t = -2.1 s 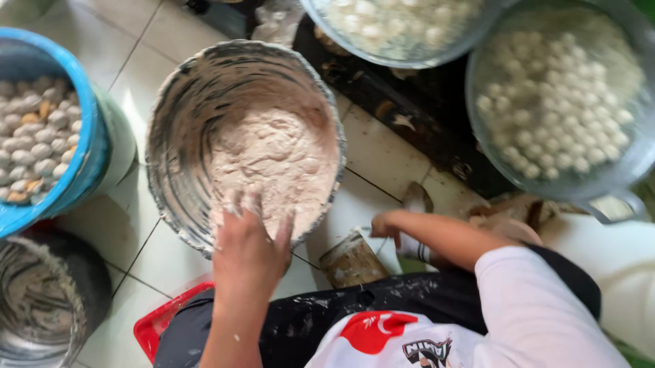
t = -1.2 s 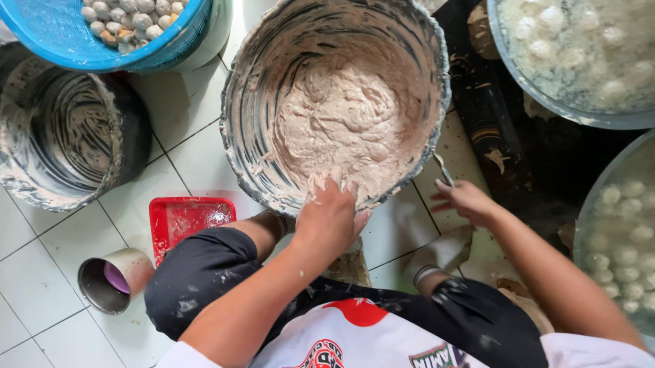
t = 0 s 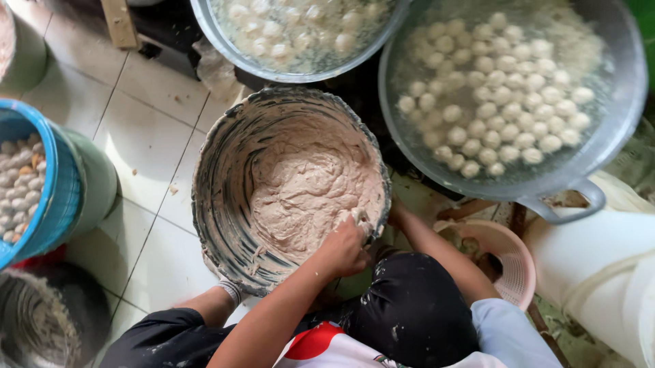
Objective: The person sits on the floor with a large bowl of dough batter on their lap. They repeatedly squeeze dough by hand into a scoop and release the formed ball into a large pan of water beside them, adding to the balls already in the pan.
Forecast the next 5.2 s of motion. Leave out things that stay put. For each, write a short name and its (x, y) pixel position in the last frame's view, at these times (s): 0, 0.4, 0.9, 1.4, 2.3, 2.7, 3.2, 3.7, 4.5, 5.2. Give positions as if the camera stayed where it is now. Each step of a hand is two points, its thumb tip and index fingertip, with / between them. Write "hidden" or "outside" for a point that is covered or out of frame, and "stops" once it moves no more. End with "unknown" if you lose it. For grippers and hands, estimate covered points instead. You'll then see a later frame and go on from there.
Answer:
large black bowl of dough: (291, 190) (288, 184) (287, 186) (302, 188) (313, 180) stops
small metal scoop: (367, 179) (417, 193) (389, 169) (400, 180) (406, 183) (422, 168) (401, 188) (471, 144) (455, 148) (438, 156)
dough ball: hidden hidden hidden hidden (380, 188) (412, 159) hidden hidden hidden hidden
dough ball: hidden hidden hidden hidden hidden hidden (389, 185) (458, 135) hidden hidden
left hand: (366, 260)/(361, 235) (305, 187)/(295, 177) (302, 194)/(282, 180) (280, 183)/(275, 182) (401, 185)/(387, 176) (384, 185)/(367, 189) (403, 186)/(397, 181) (378, 167)/(362, 166) (393, 180)/(379, 182) (339, 191)/(314, 192)
right hand: (363, 182)/(355, 184) (405, 198)/(402, 206) (378, 185)/(384, 190) (394, 199)/(400, 195) (431, 199)/(423, 188) (437, 187)/(429, 166) (423, 205)/(413, 185) (483, 158)/(487, 137) (470, 165)/(472, 145) (447, 179)/(445, 157)

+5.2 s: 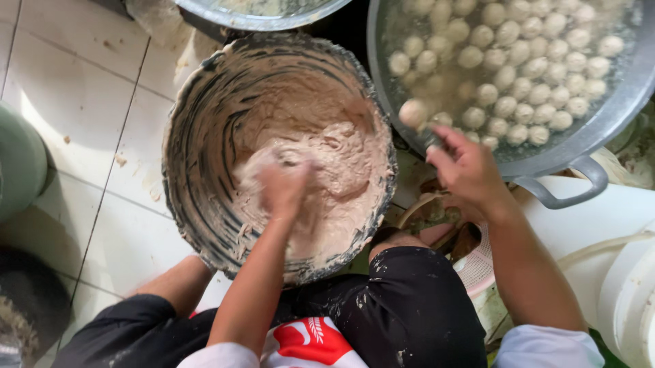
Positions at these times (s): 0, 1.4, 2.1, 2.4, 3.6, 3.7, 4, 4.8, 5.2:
small metal scoop: (424, 126) (409, 146) (449, 117) (384, 167) (380, 169) (380, 174) (443, 123) (458, 104) (486, 94)
dough ball: hidden hidden hidden hidden (370, 161) (368, 168) (429, 112) hidden hidden
left hand: (311, 162)/(283, 161) (384, 154)/(371, 152) (377, 155)/(363, 154) (386, 165)/(377, 158) (379, 158)/(374, 158) (378, 158)/(367, 158) (371, 157)/(354, 157) (304, 204)/(274, 220) (364, 169)/(347, 159)
right hand: (432, 152)/(431, 126) (428, 166)/(423, 143) (451, 146)/(449, 121) (401, 183)/(388, 164) (398, 184)/(392, 164) (401, 189)/(389, 176) (453, 141)/(454, 113) (459, 126)/(471, 98) (488, 115)/(497, 91)

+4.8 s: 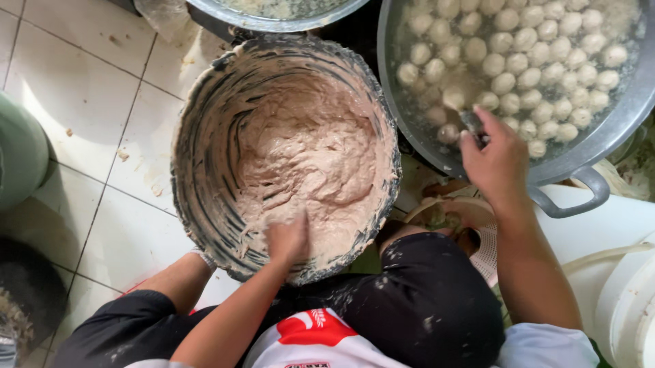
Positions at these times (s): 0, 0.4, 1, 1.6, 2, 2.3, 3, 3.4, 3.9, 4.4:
small metal scoop: (464, 110) (491, 102) (409, 150) (445, 126) (389, 163) (436, 127) (486, 99) (395, 160) (472, 116) (396, 165)
dough ball: hidden hidden hidden hidden (379, 156) (427, 112) hidden hidden hidden hidden
dough ball: hidden hidden hidden hidden hidden hidden hidden (383, 155) (453, 100) hidden
left hand: (306, 204)/(275, 219) (368, 172)/(351, 161) (390, 153)/(374, 148) (379, 152)/(358, 155) (394, 162)/(384, 154) (372, 146)/(341, 136) (385, 138)/(378, 142) (394, 156)/(385, 147) (380, 156)/(365, 159) (385, 172)/(363, 167)
right hand: (464, 133)/(477, 105) (492, 123)/(502, 99) (430, 175)/(424, 156) (455, 149)/(455, 124) (407, 185)/(398, 162) (445, 152)/(446, 130) (487, 124)/(496, 115) (419, 181)/(411, 157) (469, 141)/(472, 116) (414, 182)/(399, 165)

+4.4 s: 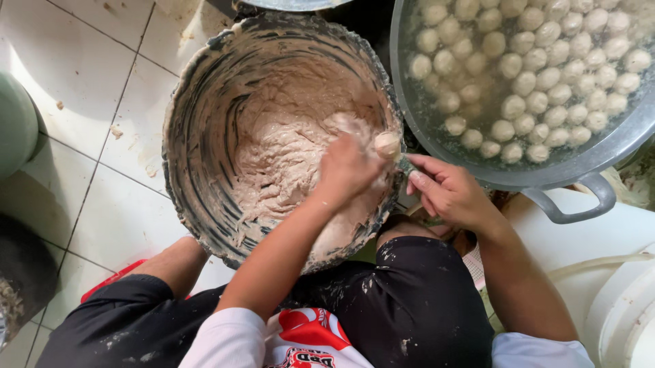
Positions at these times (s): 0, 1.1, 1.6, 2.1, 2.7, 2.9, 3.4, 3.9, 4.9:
small metal scoop: (397, 156) (398, 159) (408, 147) (428, 109) (401, 143) (392, 153) (437, 121) (463, 125) (500, 108)
dough ball: hidden hidden (374, 150) (419, 94) hidden hidden hidden hidden hidden
left hand: (385, 163)/(363, 157) (385, 152)/(374, 142) (391, 148)/(373, 145) (317, 106)/(284, 101) (390, 144)/(375, 140) (393, 146)/(385, 138) (389, 140)/(373, 140) (307, 110)/(285, 111) (260, 178)/(253, 183)
right hand: (414, 176)/(400, 157) (417, 177)/(407, 161) (427, 171)/(425, 146) (435, 136)/(432, 113) (420, 164)/(418, 144) (410, 169)/(401, 154) (446, 147)/(444, 123) (467, 152)/(468, 123) (492, 134)/(511, 107)

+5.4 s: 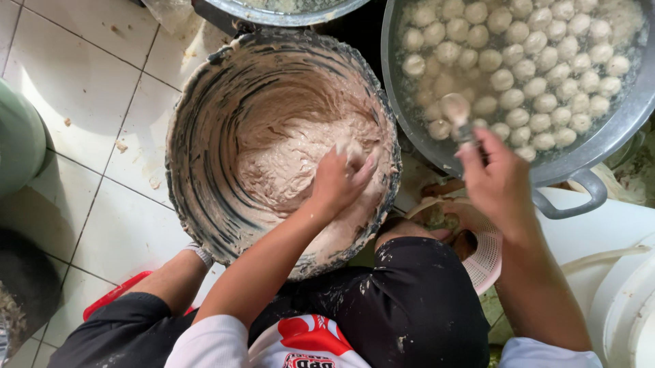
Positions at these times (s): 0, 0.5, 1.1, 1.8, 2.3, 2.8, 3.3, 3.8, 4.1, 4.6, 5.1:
small metal scoop: (461, 121) (388, 163) (394, 157) (484, 120) (388, 168) (454, 116) (385, 160) (431, 95) (416, 130) (429, 139) (503, 124)
dough ball: hidden hidden hidden hidden (376, 159) (437, 99) hidden hidden hidden hidden hidden
left hand: (375, 160)/(361, 163) (382, 164)/(372, 151) (382, 158)/(369, 157) (361, 147)/(351, 156) (384, 165)/(377, 160) (376, 156)/(366, 152) (374, 172)/(354, 159) (329, 155)/(312, 152) (373, 154)/(359, 154) (352, 141)/(344, 135) (376, 106)/(372, 137)
right hand: (466, 150)/(466, 133) (404, 182)/(393, 164) (412, 179)/(410, 154) (487, 138)/(494, 121) (406, 185)/(399, 168) (453, 137)/(456, 115) (401, 177)/(392, 159) (442, 117)/(447, 96) (430, 149)/(432, 137) (432, 163)/(432, 137) (497, 151)/(509, 132)

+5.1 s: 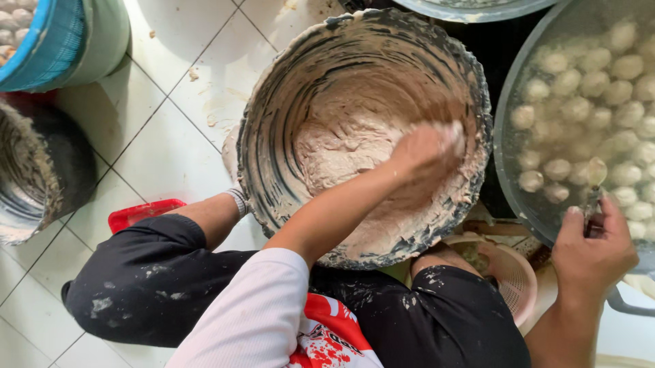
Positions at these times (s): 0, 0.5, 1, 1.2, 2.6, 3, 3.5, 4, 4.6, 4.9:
small metal scoop: (595, 188) (569, 183) (566, 166) (584, 166) (557, 160) (549, 162) (581, 144) (590, 119) (422, 117) (411, 123)
left hand: (467, 123)/(445, 152) (351, 94)/(335, 97) (374, 214)/(360, 204) (400, 197)/(388, 183) (416, 175)/(407, 155) (417, 175)/(408, 153) (404, 183)/(394, 156) (385, 176)/(387, 113) (338, 173)/(335, 143) (351, 185)/(351, 148)
right hand: (575, 212)/(597, 198) (553, 207)/(572, 193) (557, 193)/(578, 183) (571, 193)/(597, 183) (545, 189)/(566, 165) (538, 188)/(558, 169) (557, 174)/(583, 150) (570, 152)/(578, 134) (424, 129)/(432, 108) (415, 133)/(415, 112)

